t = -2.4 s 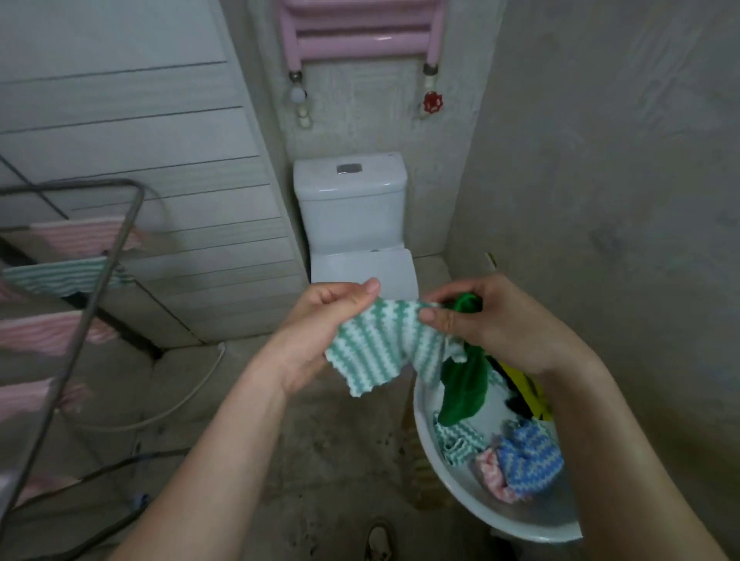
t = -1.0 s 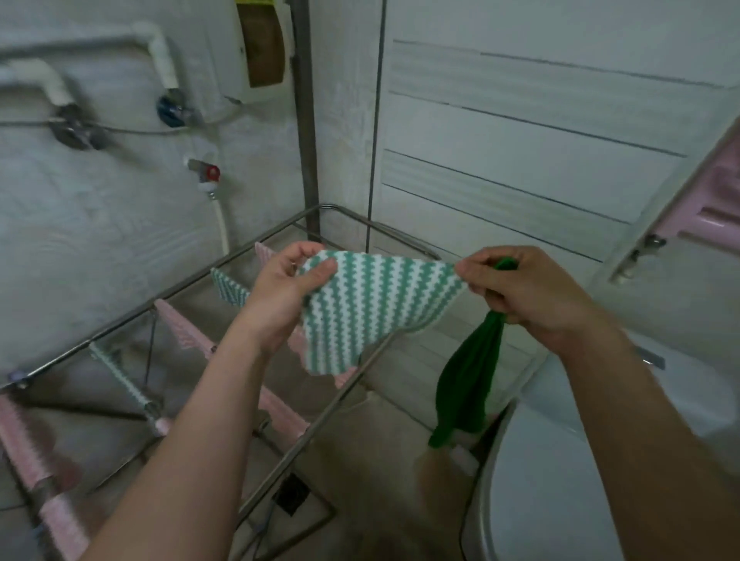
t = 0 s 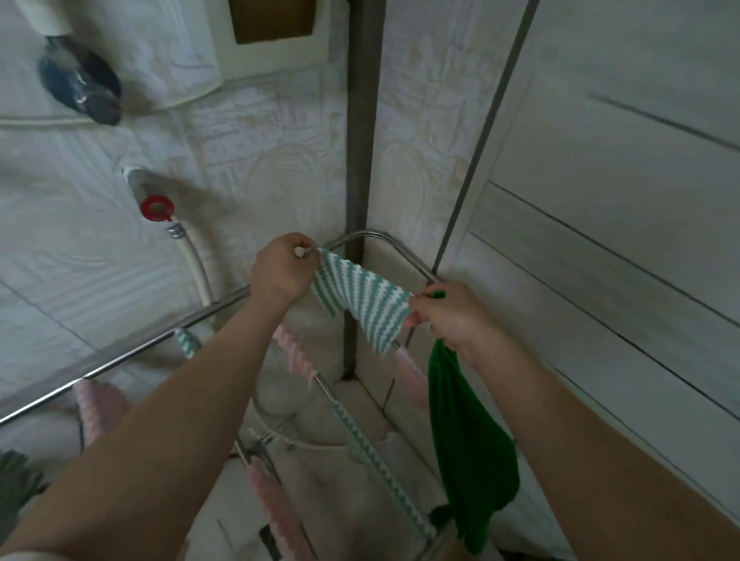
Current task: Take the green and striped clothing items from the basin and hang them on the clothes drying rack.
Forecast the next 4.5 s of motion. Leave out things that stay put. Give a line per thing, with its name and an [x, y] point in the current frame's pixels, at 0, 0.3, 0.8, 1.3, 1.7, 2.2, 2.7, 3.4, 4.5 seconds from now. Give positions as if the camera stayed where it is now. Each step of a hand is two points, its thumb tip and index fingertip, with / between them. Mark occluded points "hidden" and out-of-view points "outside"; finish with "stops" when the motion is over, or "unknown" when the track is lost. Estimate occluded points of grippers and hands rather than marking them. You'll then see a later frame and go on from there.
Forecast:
green and white striped cloth: [364, 298] [365, 293] [365, 324] [360, 312] [348, 301] [348, 301] [348, 301] [348, 301] hidden
solid green cloth: [469, 445] [466, 440] [463, 433] [461, 444] [474, 452] outside outside hidden hidden
left hand: [317, 250]/[321, 252] [334, 233]/[335, 234] [373, 304]/[360, 293] [375, 312]/[361, 285] [473, 379]/[479, 375] outside outside unknown
right hand: [415, 301]/[410, 307] [406, 304]/[399, 310] [389, 310]/[390, 307] [395, 316]/[390, 319] [458, 334]/[450, 344] outside/[612, 513] outside unknown

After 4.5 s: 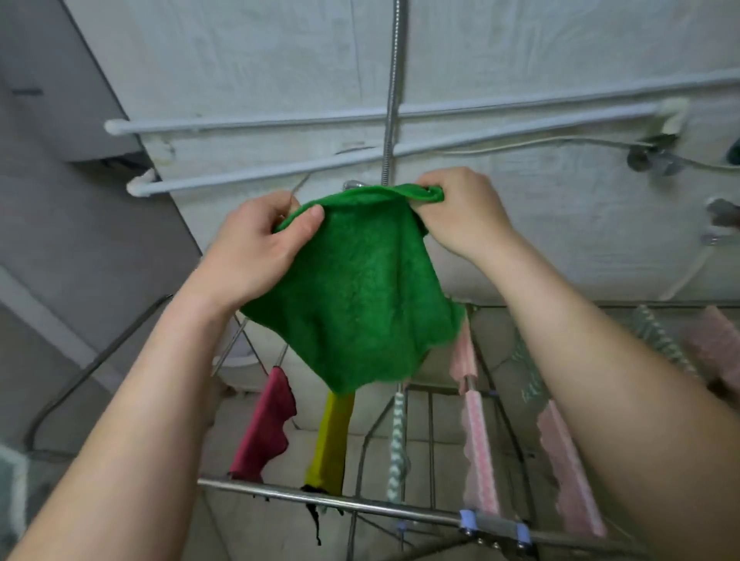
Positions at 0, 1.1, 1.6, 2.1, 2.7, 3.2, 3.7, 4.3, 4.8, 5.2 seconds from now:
solid green cloth: [358, 283] [272, 324] [312, 347] [300, 343] [296, 341] stops
left hand: [322, 206]/[293, 238] [223, 324]/[240, 296] [283, 357]/[280, 344] [280, 361]/[277, 352] [269, 386]/[273, 370] [272, 382]/[271, 375] [266, 368]/[268, 364] [278, 377]/[280, 356] [267, 413]/[275, 364] [251, 463]/[266, 387]
right hand: [413, 195]/[407, 213] [293, 266]/[285, 255] [303, 303]/[309, 302] [308, 295]/[307, 293] [305, 331]/[313, 342] [274, 383]/[279, 372] [294, 384]/[296, 391] [292, 307]/[300, 310] [273, 356]/[286, 343] [312, 415]/[322, 390]

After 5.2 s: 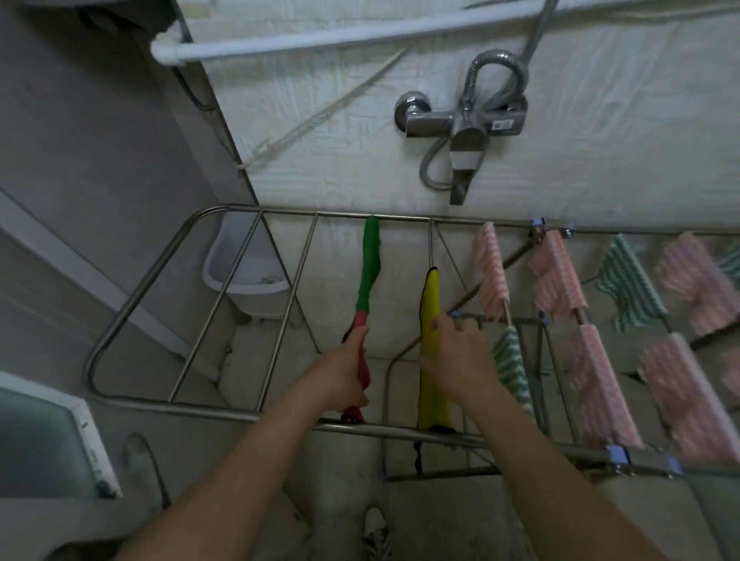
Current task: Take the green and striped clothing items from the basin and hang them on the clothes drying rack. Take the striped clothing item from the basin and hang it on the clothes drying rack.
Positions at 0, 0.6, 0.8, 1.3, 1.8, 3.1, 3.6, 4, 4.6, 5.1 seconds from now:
left hand: [369, 405]/[367, 322] [430, 378]/[428, 364] [449, 399]/[449, 366] [523, 380]/[521, 388] outside outside unknown
right hand: [430, 354]/[434, 326] [430, 417]/[446, 408] [441, 415]/[443, 433] [526, 423]/[518, 410] outside outside unknown

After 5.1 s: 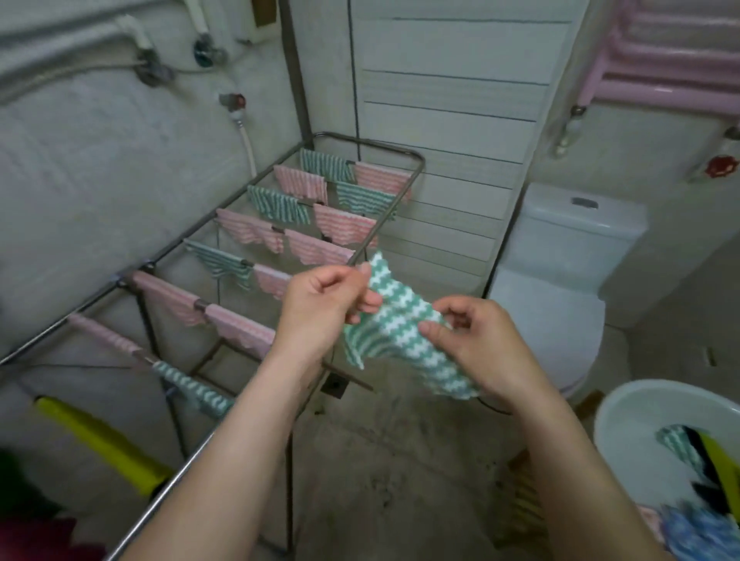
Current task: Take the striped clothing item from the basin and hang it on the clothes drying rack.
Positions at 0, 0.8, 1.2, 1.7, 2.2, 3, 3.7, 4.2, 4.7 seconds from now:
green and white striped cloth: [405, 330] [168, 348] [58, 352] [10, 404] [15, 386] [5, 384] [4, 386] [22, 386] [22, 386]
left hand: [369, 270]/[374, 283] [103, 321]/[113, 306] outside outside outside [56, 396]/[9, 373] [46, 395]/[11, 377] [123, 312]/[139, 304] [321, 300]/[335, 297]
right hand: [414, 321]/[420, 316] [249, 303]/[249, 298] [112, 289]/[110, 287] [48, 335]/[60, 329] [45, 339]/[58, 336] [13, 396]/[45, 379] [56, 442]/[80, 428] [171, 337]/[163, 341] [365, 291]/[354, 293]

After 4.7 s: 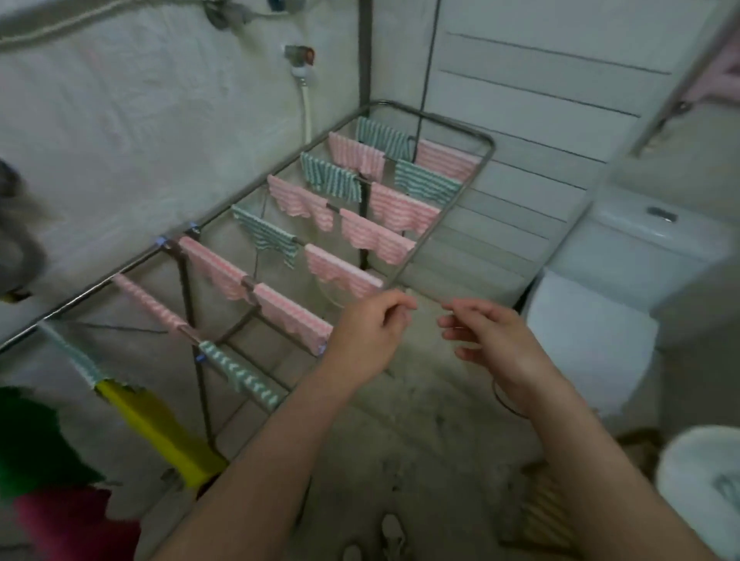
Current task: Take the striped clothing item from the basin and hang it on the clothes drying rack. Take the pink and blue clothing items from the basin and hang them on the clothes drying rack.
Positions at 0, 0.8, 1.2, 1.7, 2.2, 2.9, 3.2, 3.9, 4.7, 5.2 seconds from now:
pink and white striped cloth: hidden outside outside outside outside outside [718, 438] [461, 327] [61, 394] outside
blue and white striped cloth: hidden outside outside outside outside outside outside [555, 376] [230, 347] [1, 471]
left hand: [402, 309]/[417, 306] [716, 495]/[731, 498] outside outside outside outside [700, 440]/[713, 431] [448, 340]/[424, 332] [17, 424]/outside outside
right hand: [454, 305]/[439, 305] outside outside outside outside outside outside [489, 291]/[499, 283] [136, 283]/[113, 297] outside

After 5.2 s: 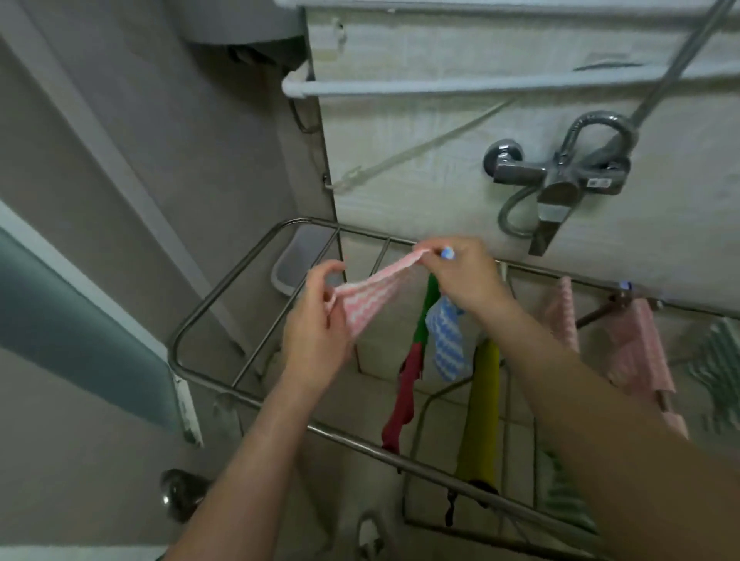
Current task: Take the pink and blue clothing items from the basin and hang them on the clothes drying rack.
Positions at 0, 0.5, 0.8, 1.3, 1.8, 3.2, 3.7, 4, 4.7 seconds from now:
pink and white striped cloth: [370, 294] [339, 344] [313, 348] [332, 339] [335, 338] [327, 363] stops
blue and white striped cloth: [446, 335] [403, 322] [388, 341] [387, 339] [387, 333] [302, 281] [288, 302] [280, 287] [257, 326]
left hand: [337, 299]/[343, 265] [291, 345]/[301, 311] [273, 366]/[275, 335] [329, 372]/[330, 340] [334, 356]/[334, 336] [310, 254]/[300, 256] [267, 300]/[275, 282] [261, 321]/[275, 315] [209, 348]/[214, 342]
right hand: [423, 255]/[411, 253] [355, 277]/[374, 273] [322, 292]/[327, 299] [353, 330]/[369, 322] [353, 312]/[360, 315] [304, 231]/[296, 240] [294, 245]/[293, 257] [290, 259]/[285, 266] [272, 284]/[262, 258]

